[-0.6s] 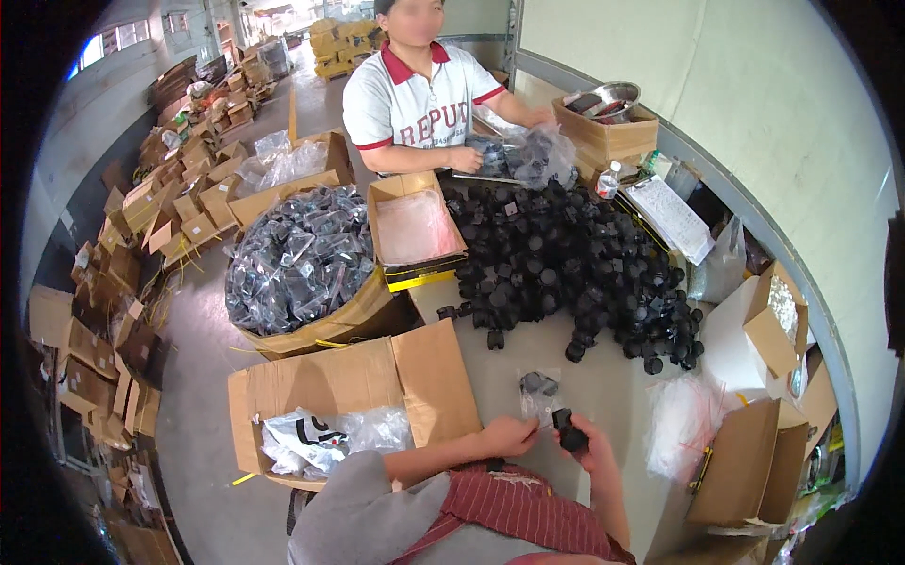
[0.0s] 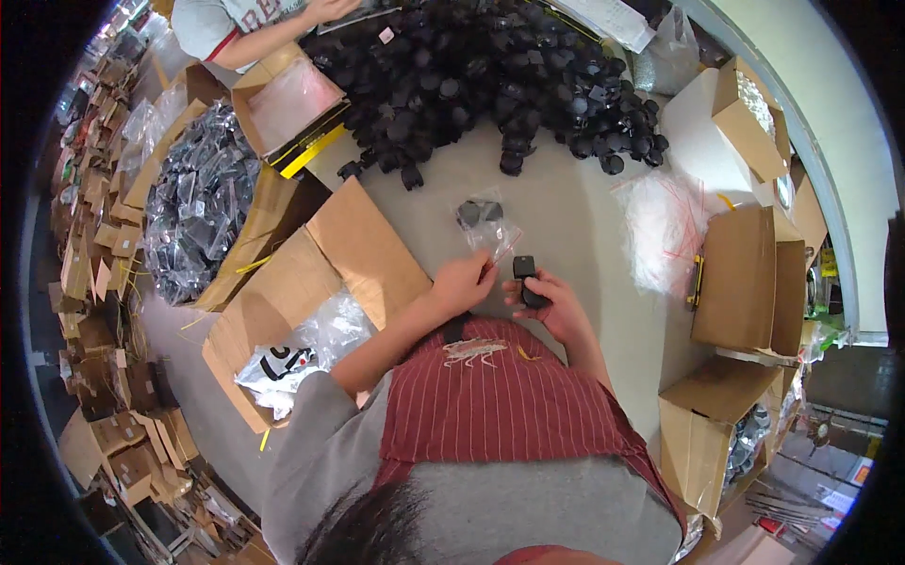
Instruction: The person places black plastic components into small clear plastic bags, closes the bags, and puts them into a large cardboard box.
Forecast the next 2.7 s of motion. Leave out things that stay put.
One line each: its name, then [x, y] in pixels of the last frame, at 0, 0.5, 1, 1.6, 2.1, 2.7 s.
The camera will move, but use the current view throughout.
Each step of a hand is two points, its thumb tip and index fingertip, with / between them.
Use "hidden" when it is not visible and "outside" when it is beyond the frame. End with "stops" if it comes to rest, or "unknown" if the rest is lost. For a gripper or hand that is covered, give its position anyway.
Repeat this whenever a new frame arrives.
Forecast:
small clear plastic bag with black parts: [485, 225] [485, 235] [484, 227] [485, 235] [486, 239] [491, 248]
black plastic component: [529, 282] [537, 287] [560, 265] [524, 290] [525, 285] [518, 264]
left hand: [496, 271]/[489, 267] [498, 280]/[491, 272] [480, 267]/[472, 262] [499, 286]/[494, 274] [509, 285]/[501, 277] [520, 293]/[512, 285]
right hand: [533, 278]/[519, 268] [537, 283]/[529, 270] [558, 270]/[563, 254] [534, 286]/[536, 286] [528, 291]/[531, 288] [533, 287]/[532, 271]

